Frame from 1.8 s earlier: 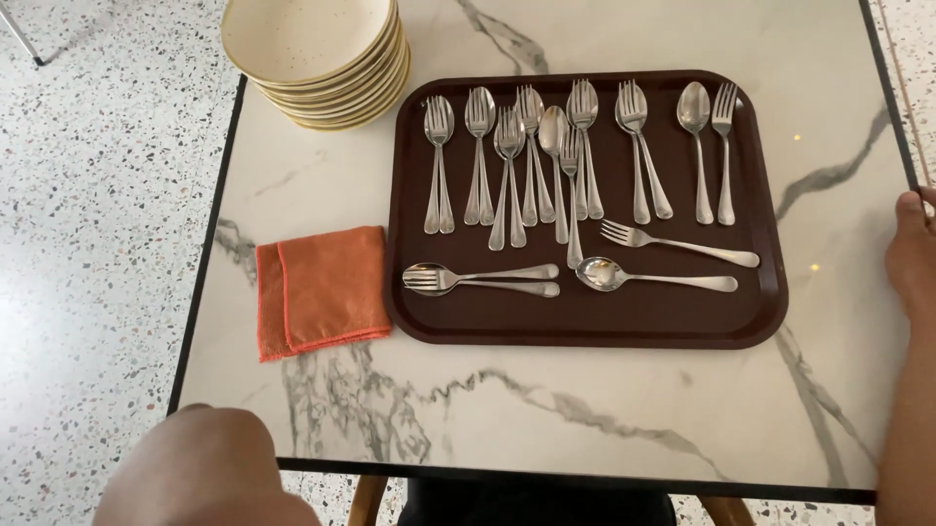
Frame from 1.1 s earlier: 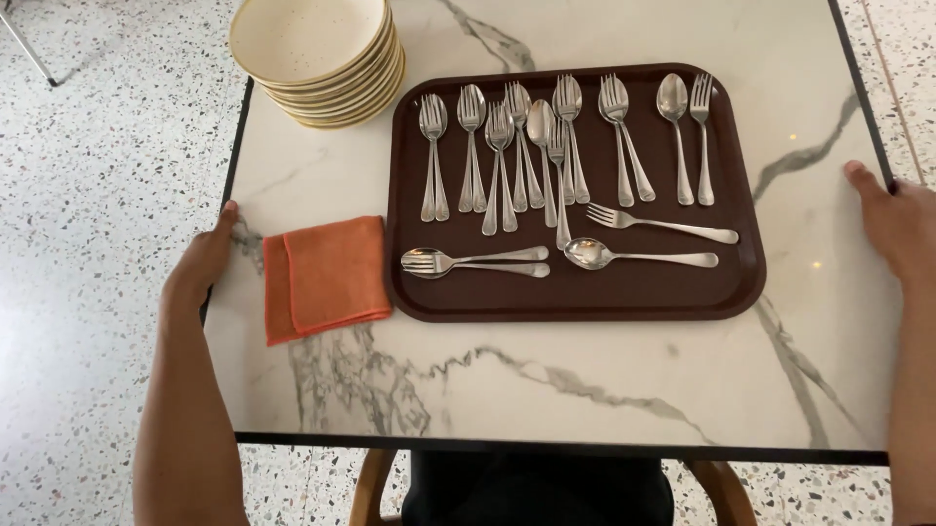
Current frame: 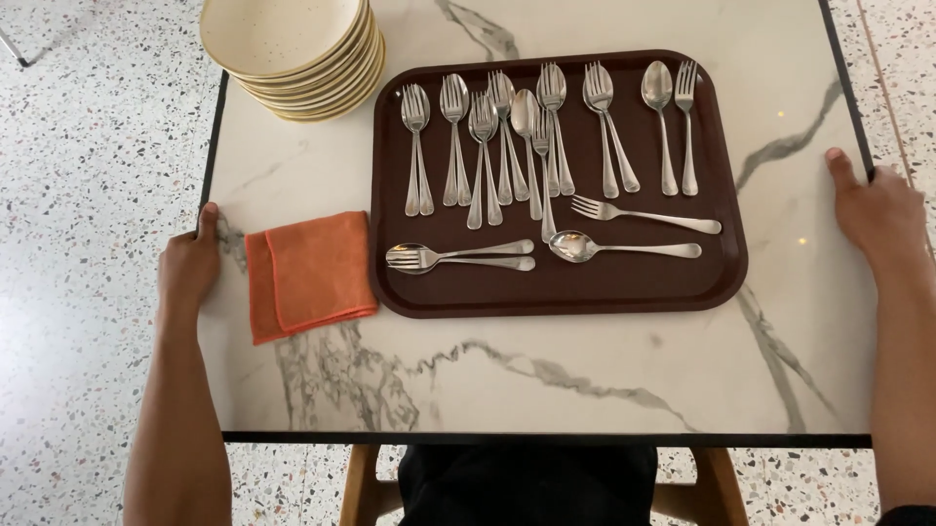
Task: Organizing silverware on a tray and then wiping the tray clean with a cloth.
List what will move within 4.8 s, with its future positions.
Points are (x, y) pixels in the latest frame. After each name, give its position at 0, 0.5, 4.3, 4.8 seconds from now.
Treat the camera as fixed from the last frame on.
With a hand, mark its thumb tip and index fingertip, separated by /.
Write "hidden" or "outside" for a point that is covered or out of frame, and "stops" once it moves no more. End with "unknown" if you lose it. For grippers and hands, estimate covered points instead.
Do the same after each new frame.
left hand: (208, 203)/(216, 262) (201, 217)/(209, 277) (197, 224)/(195, 278) (196, 223)/(191, 277)

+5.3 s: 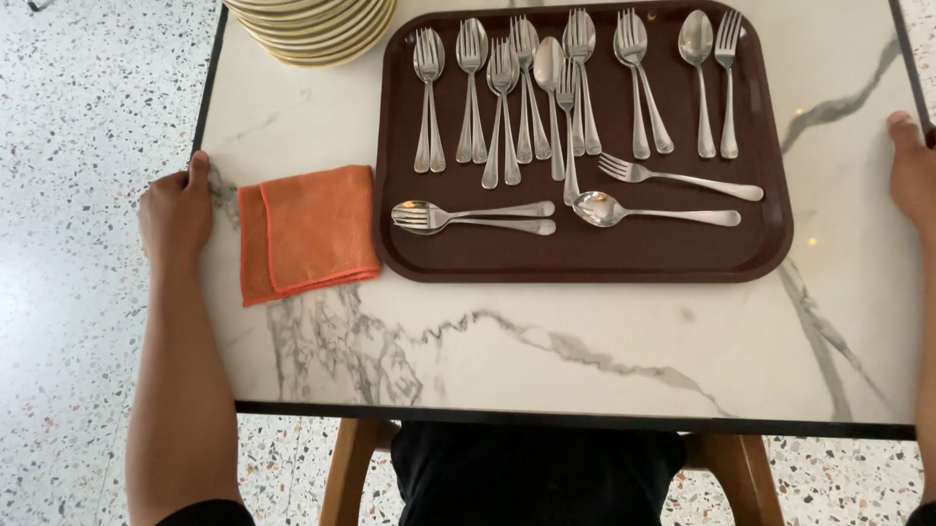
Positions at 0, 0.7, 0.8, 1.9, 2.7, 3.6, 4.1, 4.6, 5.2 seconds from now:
brown serving tray: (582, 142) (582, 142) (582, 142) (581, 145) (585, 227) (582, 249) (574, 255) (574, 253) (578, 248)
left hand: (198, 155)/(197, 213) (202, 157)/(215, 213) (203, 157)/(214, 212) (383, 179)/(379, 188) (373, 267)/(366, 280) (371, 299)/(362, 300) (368, 294)/(355, 300) (368, 294)/(356, 297) (350, 271)/(346, 283)
right hand: (898, 109)/(909, 131) (897, 119)/(906, 159) (897, 123)/(903, 164) (770, 152)/(776, 125) (781, 247)/(789, 211) (789, 268)/(792, 230) (797, 260)/(789, 234) (793, 259)/(789, 236) (768, 285)/(769, 261)

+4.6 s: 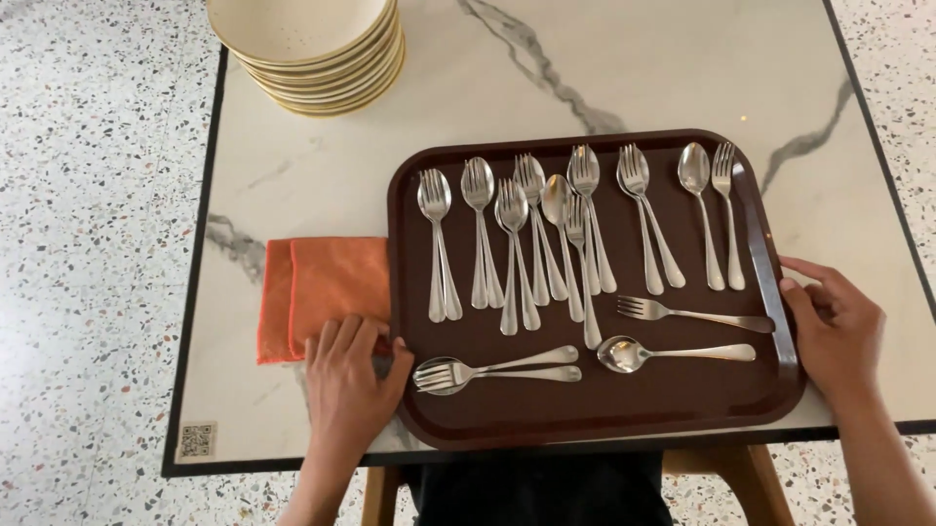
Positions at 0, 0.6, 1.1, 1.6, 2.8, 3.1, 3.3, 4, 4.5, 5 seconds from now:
bunch of steel forks and spoons: (684, 333) (684, 333) (682, 322) (665, 349) (480, 374) (474, 376) (478, 376) (665, 218) (717, 204) (711, 206)
left hand: (395, 342)/(382, 346) (376, 320)/(372, 333) (355, 175)/(364, 195) (373, 189)/(376, 205) stops
right hand: (786, 283)/(780, 262) (770, 311)/(770, 289) (706, 324)/(690, 300) (698, 357)/(678, 338) (512, 367)/(498, 362) (503, 377)/(492, 363) (519, 372)/(507, 371) (676, 247)/(670, 239) (723, 219)/(728, 203) (707, 221)/(710, 184)

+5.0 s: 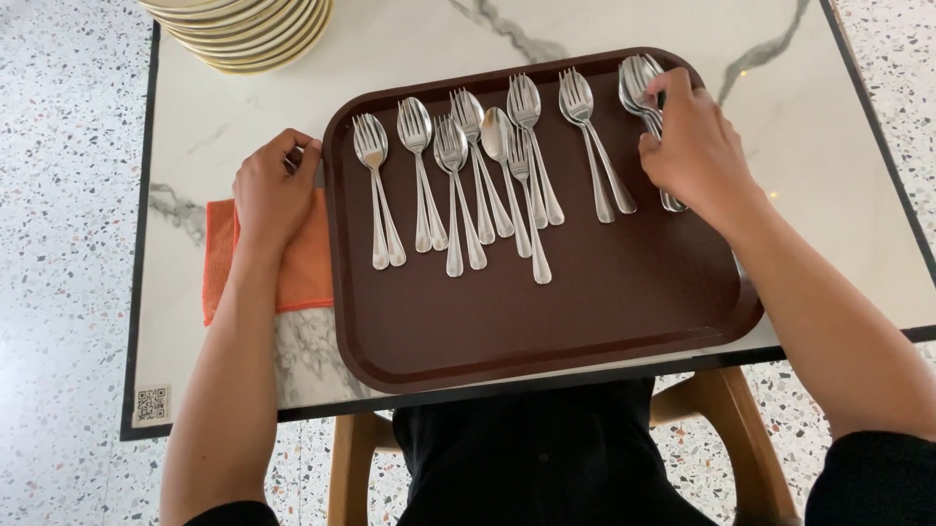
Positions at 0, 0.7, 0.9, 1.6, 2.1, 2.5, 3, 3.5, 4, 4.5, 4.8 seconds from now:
bunch of steel forks and spoons: (655, 124) (590, 125) (576, 140) (601, 116) (505, 11) (464, 37) (467, 42) stops
right hand: (653, 141)/(652, 101) (595, 139)/(601, 66) (565, 152)/(593, 69) (603, 140)/(590, 50) (536, 40)/(464, 17) (496, 58)/(440, 26) (492, 63)/(443, 34) (486, 60)/(485, 24) (513, 171)/(516, 93) (518, 160)/(523, 89) (528, 170)/(528, 85)

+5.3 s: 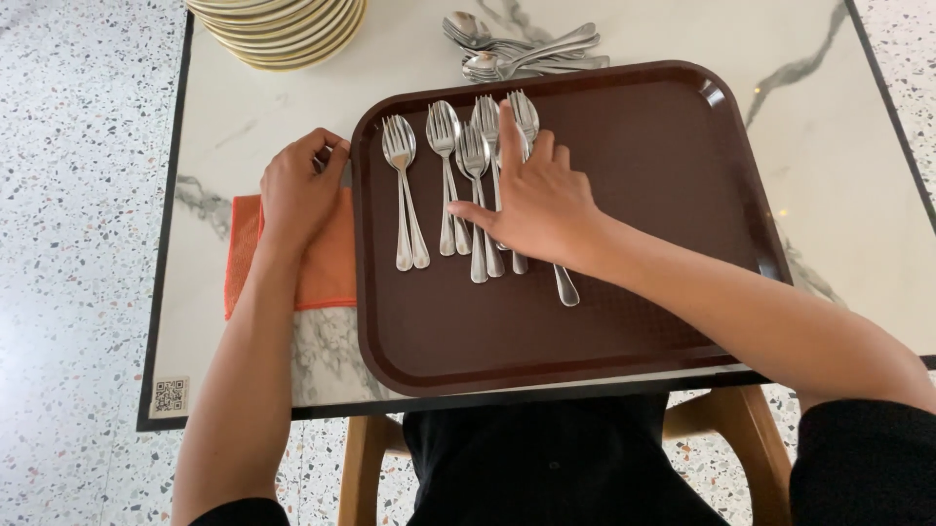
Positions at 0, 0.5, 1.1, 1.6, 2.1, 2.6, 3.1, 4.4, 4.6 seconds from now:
bunch of steel forks and spoons: (483, 184) (444, 177) (454, 168) (470, 168) (496, 112) (505, 2) (508, 24) (529, 30) (529, 30)
right hand: (447, 201)/(510, 108) (389, 221)/(435, 121) (451, 202)/(456, 99) (490, 182)/(446, 109) (524, 118)/(442, 51) (533, 3)/outside (528, 28)/(459, 6) (579, 89)/(562, 78) (616, 74)/(585, 73)

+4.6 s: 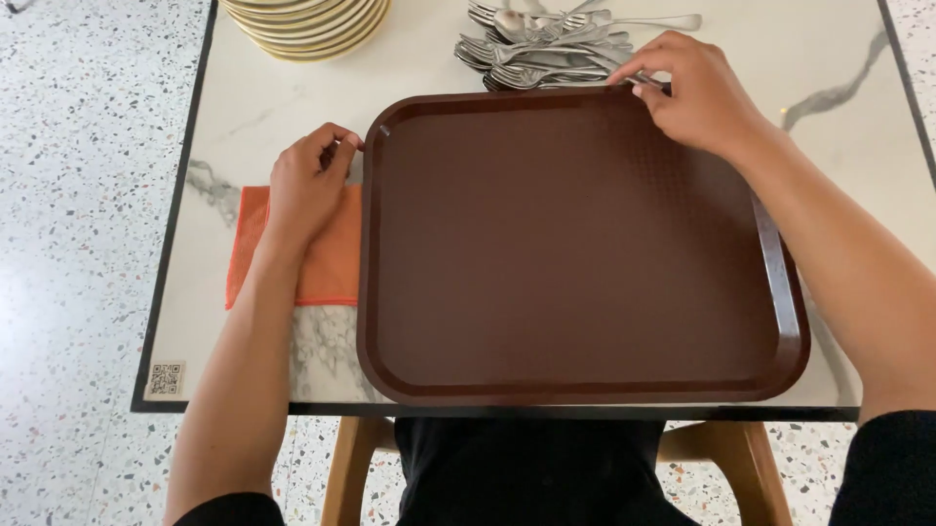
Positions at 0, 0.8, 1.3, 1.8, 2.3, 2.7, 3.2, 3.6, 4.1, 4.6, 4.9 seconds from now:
orange cloth: (309, 248) (277, 221) (565, 224) (574, 248) (591, 211) (502, 202) (575, 169) (453, 246) (529, 169) (475, 250) (514, 171)
left hand: (348, 141)/(356, 156) (279, 185)/(270, 176) (521, 212)/(493, 142) (409, 112)/(407, 113) (381, 113)/(388, 118) stops
right hand: (641, 87)/(609, 84) (666, 141)/(642, 136) (605, 180)/(586, 138) (550, 260)/(538, 196) (518, 261)/(548, 178) (457, 264)/(455, 194) (525, 204)/(527, 141) (440, 313)/(403, 254) (487, 215)/(484, 152) (463, 306)/(435, 246) (463, 220)/(463, 157)

